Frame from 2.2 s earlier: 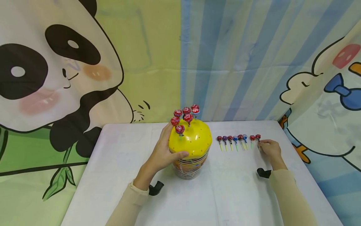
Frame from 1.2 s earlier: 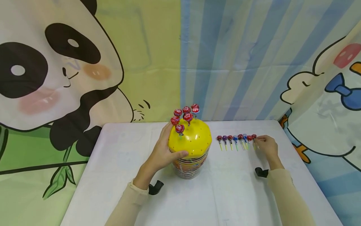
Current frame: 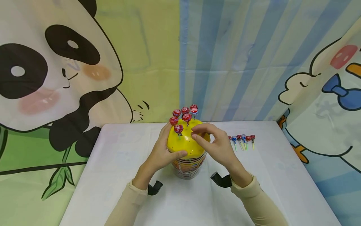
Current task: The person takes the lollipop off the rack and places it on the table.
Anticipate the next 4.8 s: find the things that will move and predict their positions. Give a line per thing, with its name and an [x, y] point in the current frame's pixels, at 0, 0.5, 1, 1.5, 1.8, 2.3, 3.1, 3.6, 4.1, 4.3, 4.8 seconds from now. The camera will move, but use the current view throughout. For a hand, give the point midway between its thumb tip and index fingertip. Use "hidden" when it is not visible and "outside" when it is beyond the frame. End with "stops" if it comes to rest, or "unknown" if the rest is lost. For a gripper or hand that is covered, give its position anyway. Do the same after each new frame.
red lollipop with green stick: [179, 131] [179, 130] [182, 127] [214, 127] [225, 138] [224, 153] stops
right hand: [192, 134] [179, 136] [179, 135] [210, 136] [223, 144] [223, 159] [223, 159] [221, 137] [196, 126] [190, 126] [186, 126]

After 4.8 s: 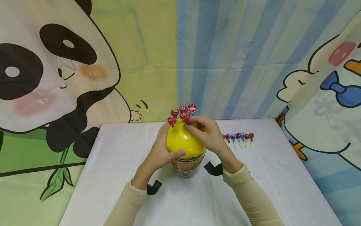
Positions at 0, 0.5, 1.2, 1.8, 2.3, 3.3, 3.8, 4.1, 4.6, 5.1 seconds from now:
red lollipop with yellow stick: [184, 117] [200, 113] [230, 137] [229, 152] stops
red and light blue lollipop: [192, 110] [192, 110] [192, 110] [192, 110] [192, 110] [192, 110] [192, 110] [193, 112] [204, 108] [233, 129]
right hand: [185, 125] [198, 122] [228, 143] [229, 159] [227, 160] [205, 122] [193, 118] [192, 119] [201, 117] [231, 136]

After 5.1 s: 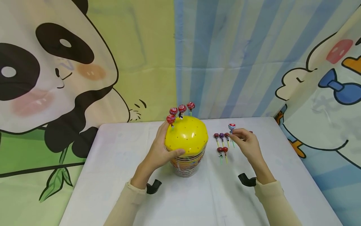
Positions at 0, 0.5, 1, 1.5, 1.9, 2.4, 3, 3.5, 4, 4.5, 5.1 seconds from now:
red and light blue lollipop: [232, 127] [234, 145] [231, 150] stops
dark red lollipop: [191, 107] [191, 107] [191, 107] [191, 107] [191, 107] [191, 107] [191, 107] [190, 106] [202, 97] [226, 119] [238, 146]
right hand: [230, 135] [234, 152] [233, 157] [233, 154] [223, 132] [196, 113] [189, 113] [189, 113] [198, 104] [224, 126] [238, 152]

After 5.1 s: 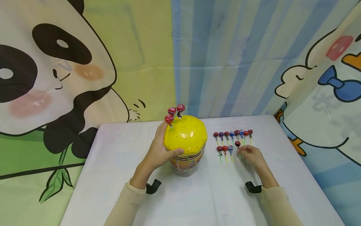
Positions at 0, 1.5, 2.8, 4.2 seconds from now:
red lollipop with green stick: [169, 120] [169, 120] [169, 120] [196, 110]
right hand: [238, 151] [236, 154] [176, 127] [195, 118]

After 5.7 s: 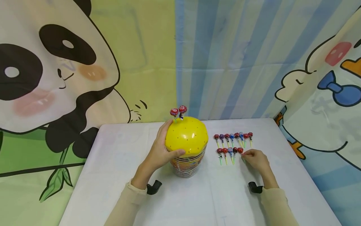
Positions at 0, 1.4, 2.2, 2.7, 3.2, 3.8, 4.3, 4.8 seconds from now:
red and black lollipop: [183, 110] [183, 111] [207, 111] [242, 130] [248, 149] [247, 151] stops
right hand: [243, 156] [181, 116] [205, 116] [241, 135] [249, 154] [248, 157] [247, 156] [247, 148]

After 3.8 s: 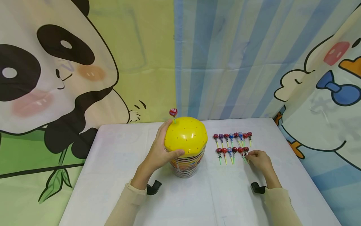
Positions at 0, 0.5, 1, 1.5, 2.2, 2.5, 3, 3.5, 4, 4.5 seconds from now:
red lollipop with green stick: [173, 113] [173, 113] [173, 113] [173, 113] [173, 113] [174, 111] [194, 105] [233, 124] [252, 144] [251, 150]
right hand: [248, 157] [247, 156] [246, 148] [205, 119] [172, 118] [173, 118] [193, 113] [230, 130] [251, 148] [252, 156]

